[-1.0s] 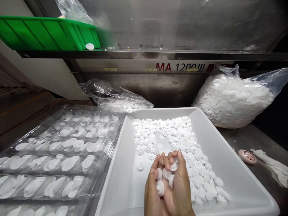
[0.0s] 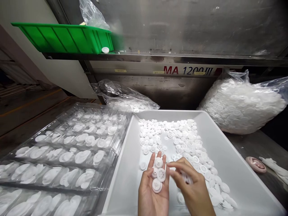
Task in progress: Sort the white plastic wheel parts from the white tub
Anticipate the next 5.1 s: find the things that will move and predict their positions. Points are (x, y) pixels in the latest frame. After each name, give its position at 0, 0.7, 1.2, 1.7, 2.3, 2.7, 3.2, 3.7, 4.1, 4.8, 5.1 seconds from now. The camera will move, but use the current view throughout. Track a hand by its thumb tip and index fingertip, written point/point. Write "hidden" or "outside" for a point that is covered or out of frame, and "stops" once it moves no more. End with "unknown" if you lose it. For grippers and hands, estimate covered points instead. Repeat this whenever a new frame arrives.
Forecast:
handful of white plastic wheels: (158, 174) (160, 178) (165, 182) (169, 185) (168, 188) (168, 188) (146, 186) (159, 192) (160, 193) (157, 190) (155, 190)
small bunch of white plastic wheels: (188, 179) (186, 178) (189, 175) (193, 174) (201, 175) (206, 174) (192, 172) (185, 186) hidden hidden hidden
left hand: (156, 167)/(153, 155) (153, 171)/(156, 158) (154, 169)/(164, 158) (156, 170)/(173, 160) (159, 170)/(174, 159) (160, 171)/(173, 161) (143, 175)/(149, 162) (155, 178)/(163, 168) (153, 177)/(164, 169) (152, 175)/(164, 165) (150, 178)/(161, 163)
right hand: (170, 170)/(168, 166) (169, 171)/(168, 167) (170, 171)/(167, 166) (175, 172)/(171, 166) (181, 171)/(179, 169) (188, 173)/(185, 170) (180, 171)/(175, 169) (170, 184)/(164, 178) (173, 191)/(163, 185) (163, 198)/(153, 193) (166, 206)/(163, 196)

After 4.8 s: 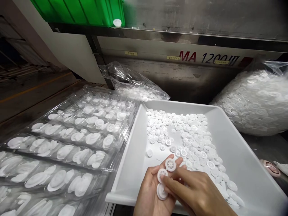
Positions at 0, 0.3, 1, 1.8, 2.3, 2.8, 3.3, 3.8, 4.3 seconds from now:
handful of white plastic wheels: (165, 178) (165, 179) (165, 182) (165, 180) (164, 178) (166, 174) (165, 171) (165, 172) (168, 174)
small bunch of white plastic wheels: hidden hidden hidden (198, 197) (196, 199) (194, 201) (197, 201) (203, 198) (203, 202)
left hand: (161, 164)/(173, 156) (160, 167)/(171, 154) (159, 172)/(171, 156) (159, 175)/(167, 158) (158, 173)/(164, 157) (156, 171)/(162, 156) (157, 169)/(158, 159) (152, 167)/(158, 155) (152, 169)/(163, 153)
right hand: (173, 188)/(163, 181) (175, 195)/(173, 185) (177, 200)/(171, 187) (180, 188)/(178, 172) (170, 200)/(162, 189) (175, 184)/(177, 187) (174, 196)/(177, 176) (184, 196)/(184, 173) (182, 202)/(183, 178)

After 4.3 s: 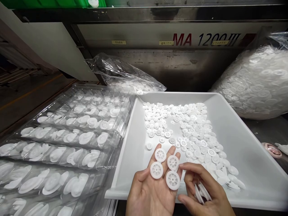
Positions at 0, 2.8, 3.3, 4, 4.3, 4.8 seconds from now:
small bunch of white plastic wheels: (202, 193) hidden (176, 167) (146, 174) (128, 176) (128, 167)
right hand: (180, 194)/(181, 171) (187, 179)/(182, 180) (176, 163)/(175, 168) (150, 172)/(140, 166) (150, 180)/(142, 173) (146, 153)/(145, 147)

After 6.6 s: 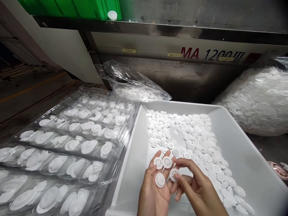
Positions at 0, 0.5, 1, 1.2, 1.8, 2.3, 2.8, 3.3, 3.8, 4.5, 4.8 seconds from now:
left hand: (157, 162)/(158, 152) (154, 161)/(157, 152) (152, 161)/(158, 152) (152, 161)/(157, 152) (157, 167)/(161, 153) (159, 165)/(162, 153) (159, 165)/(161, 153) (159, 166)/(161, 153) (158, 166)/(160, 153) (159, 168)/(161, 153) (159, 168)/(162, 152)
right hand: (175, 174)/(172, 166) (170, 185)/(169, 173) (167, 177)/(163, 175) (168, 176)/(164, 175) (180, 184)/(177, 169) (179, 183)/(175, 171) (179, 183)/(176, 170) (177, 185)/(176, 173) (179, 185)/(179, 169) (180, 184)/(178, 170) (180, 184)/(177, 171)

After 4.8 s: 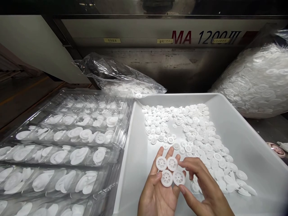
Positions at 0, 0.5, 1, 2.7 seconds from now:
small bunch of white plastic wheels: (170, 171) (171, 171) (168, 169) (186, 180)
left hand: (159, 168)/(161, 150) (160, 167)/(164, 149) (156, 165)/(160, 151) (160, 177)/(147, 153)
right hand: (183, 182)/(179, 170) (182, 184)/(175, 173) (186, 179)/(183, 170) (205, 157)/(180, 144)

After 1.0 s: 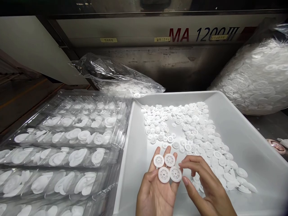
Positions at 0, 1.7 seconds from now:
small bunch of white plastic wheels: (167, 168) (185, 180)
left hand: (155, 165)/(159, 151) (158, 177)/(145, 153)
right hand: (185, 178)/(182, 169) (204, 155)/(178, 144)

